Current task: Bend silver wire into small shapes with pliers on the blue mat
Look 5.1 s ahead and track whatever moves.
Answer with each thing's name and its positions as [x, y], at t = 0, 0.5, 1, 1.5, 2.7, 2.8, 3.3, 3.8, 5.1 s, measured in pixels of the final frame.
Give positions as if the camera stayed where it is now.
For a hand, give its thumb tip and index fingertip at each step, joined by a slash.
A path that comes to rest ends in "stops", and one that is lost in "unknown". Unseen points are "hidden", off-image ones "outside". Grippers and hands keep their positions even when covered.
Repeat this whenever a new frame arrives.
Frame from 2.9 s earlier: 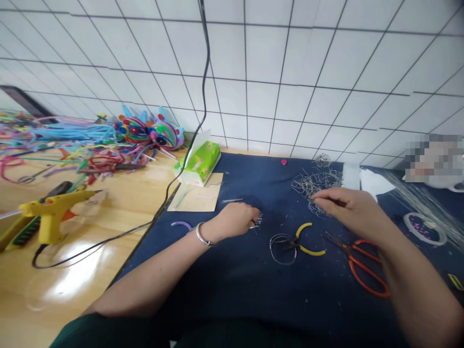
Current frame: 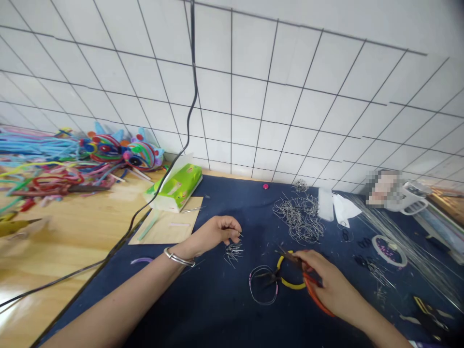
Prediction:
red-handled scissors: [306, 274] [289, 252] [359, 284] [344, 271] stops
yellow-handled pliers: [279, 276] [279, 276] [279, 276] [279, 274] [254, 239] [255, 238] [261, 238] [265, 237] [259, 239]
short silver wire piece: [240, 235] [241, 236] [244, 241] [244, 244] [246, 240] [247, 240] [251, 243] [240, 230] [239, 236]
left hand: [239, 233]/[240, 233] [240, 231]/[241, 232] [243, 236]/[244, 238] [244, 238]/[244, 239] [247, 239]/[248, 238] [246, 237]/[247, 237] [249, 238]/[250, 242] [239, 224]/[239, 231] [238, 229]/[237, 233]
right hand: [304, 277]/[293, 256] [295, 259]/[287, 242] [367, 293]/[357, 273] [288, 284]/[277, 263] [250, 246]/[249, 249] [250, 244]/[248, 247] [253, 243]/[253, 246] [259, 239]/[259, 234] [264, 242]/[262, 232]

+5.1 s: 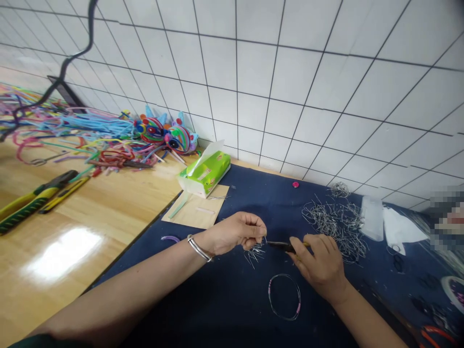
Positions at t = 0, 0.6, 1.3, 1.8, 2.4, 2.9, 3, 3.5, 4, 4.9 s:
yellow-handled pliers: [289, 247] [288, 249] [286, 251] [284, 255] [286, 259] [287, 253] [287, 252] [287, 250] [286, 252] [285, 254]
short silver wire piece: [265, 240] [263, 242] [261, 243] [265, 247] [268, 251] [267, 245] [267, 244] [263, 241] [264, 244] [264, 246]
left hand: [267, 232]/[264, 237] [266, 236]/[262, 240] [264, 236]/[261, 240] [260, 237]/[263, 243] [260, 244]/[266, 251] [264, 237]/[267, 244] [264, 236]/[265, 243] [265, 231]/[262, 236] [268, 238]/[265, 244] [268, 242]/[264, 245]
right hand: [293, 252]/[292, 240] [296, 250]/[291, 242] [294, 253]/[288, 244] [289, 258]/[288, 249] [289, 265]/[289, 260] [290, 259]/[289, 251] [289, 257]/[289, 249] [293, 255]/[290, 243] [292, 256]/[289, 246] [293, 257]/[288, 248]

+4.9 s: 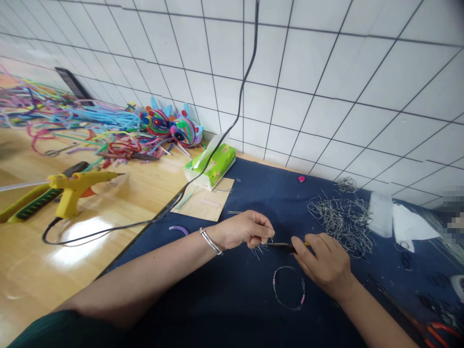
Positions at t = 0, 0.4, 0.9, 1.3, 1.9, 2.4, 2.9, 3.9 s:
short silver wire piece: [270, 239] [270, 239] [269, 235] [270, 237] [271, 237] [272, 236] [261, 218] [261, 217]
left hand: [275, 234]/[270, 238] [275, 234]/[271, 238] [273, 227]/[270, 231] [271, 226]/[274, 232] [273, 230]/[276, 236] [273, 230]/[275, 236] [263, 213]/[268, 216] [260, 240]/[259, 244]
right hand: [299, 250]/[294, 241] [300, 250]/[293, 241] [294, 252]/[292, 240] [291, 253]/[290, 245] [290, 257]/[291, 250] [288, 256]/[290, 251] [292, 246]/[294, 238] [293, 245]/[294, 238]

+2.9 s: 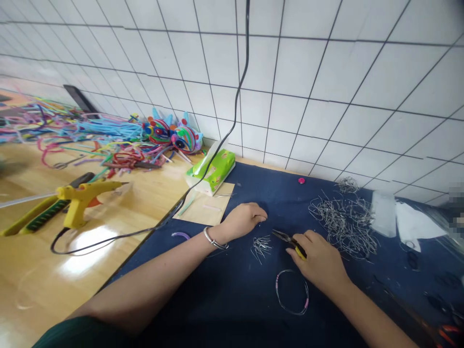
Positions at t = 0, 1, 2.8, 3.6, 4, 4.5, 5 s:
short silver wire piece: hidden hidden hidden [261, 249] [260, 240] [261, 238] [264, 240]
left hand: [263, 217]/[268, 220] [261, 244]/[260, 248] [256, 243]/[257, 251] [262, 242]/[261, 248] [259, 233]/[264, 240] stops

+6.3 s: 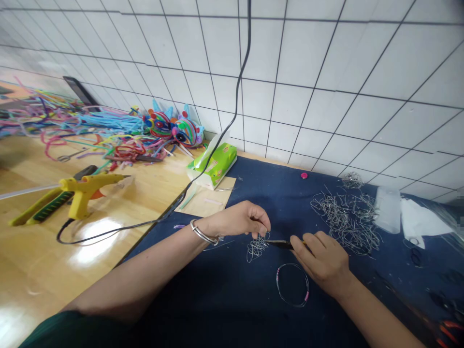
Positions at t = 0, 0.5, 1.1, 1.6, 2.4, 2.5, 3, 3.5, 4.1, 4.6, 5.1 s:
left hand: [266, 231]/[269, 231] [267, 230]/[273, 234] [268, 233]/[276, 238] [267, 225]/[270, 232] [272, 228]/[269, 232] [273, 229]/[269, 233] [272, 229]/[268, 233] [273, 230]/[269, 234] [273, 230]/[270, 234] [270, 227]/[271, 234] [270, 231]/[274, 237]
right hand: [299, 246]/[292, 240] [292, 250]/[292, 242] [292, 253]/[290, 245] [289, 249]/[290, 242] [296, 248]/[292, 239] [296, 249]/[292, 239] [296, 249]/[292, 240] [298, 248]/[292, 238] [297, 248]/[293, 240] [293, 251]/[291, 243] [289, 257]/[289, 251]

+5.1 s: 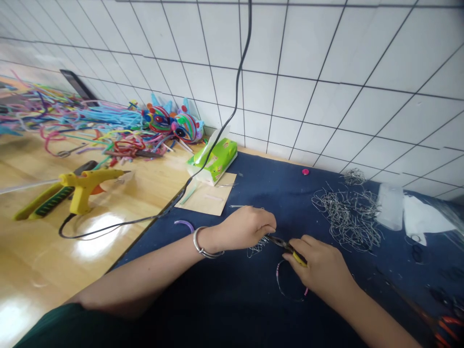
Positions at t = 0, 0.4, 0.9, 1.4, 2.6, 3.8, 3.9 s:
yellow-handled pliers: [289, 248] [290, 250] [290, 240] [290, 239] [294, 233] stops
short silver wire piece: hidden [261, 210] [261, 210] [260, 210] [271, 225] [272, 230] [274, 228]
short silver wire piece: [270, 235] [271, 237] [256, 202] hidden hidden hidden hidden
left hand: [271, 227]/[274, 233] [270, 231]/[275, 236] [255, 198]/[257, 204] [261, 203]/[268, 204] [265, 225]/[275, 223] [264, 224]/[269, 229] [262, 223]/[268, 229]
right hand: [290, 253]/[290, 247] [289, 256]/[290, 253] [288, 246]/[289, 237] [289, 244]/[289, 236] [293, 241]/[293, 231] [296, 237]/[296, 228] [296, 237]/[296, 229]

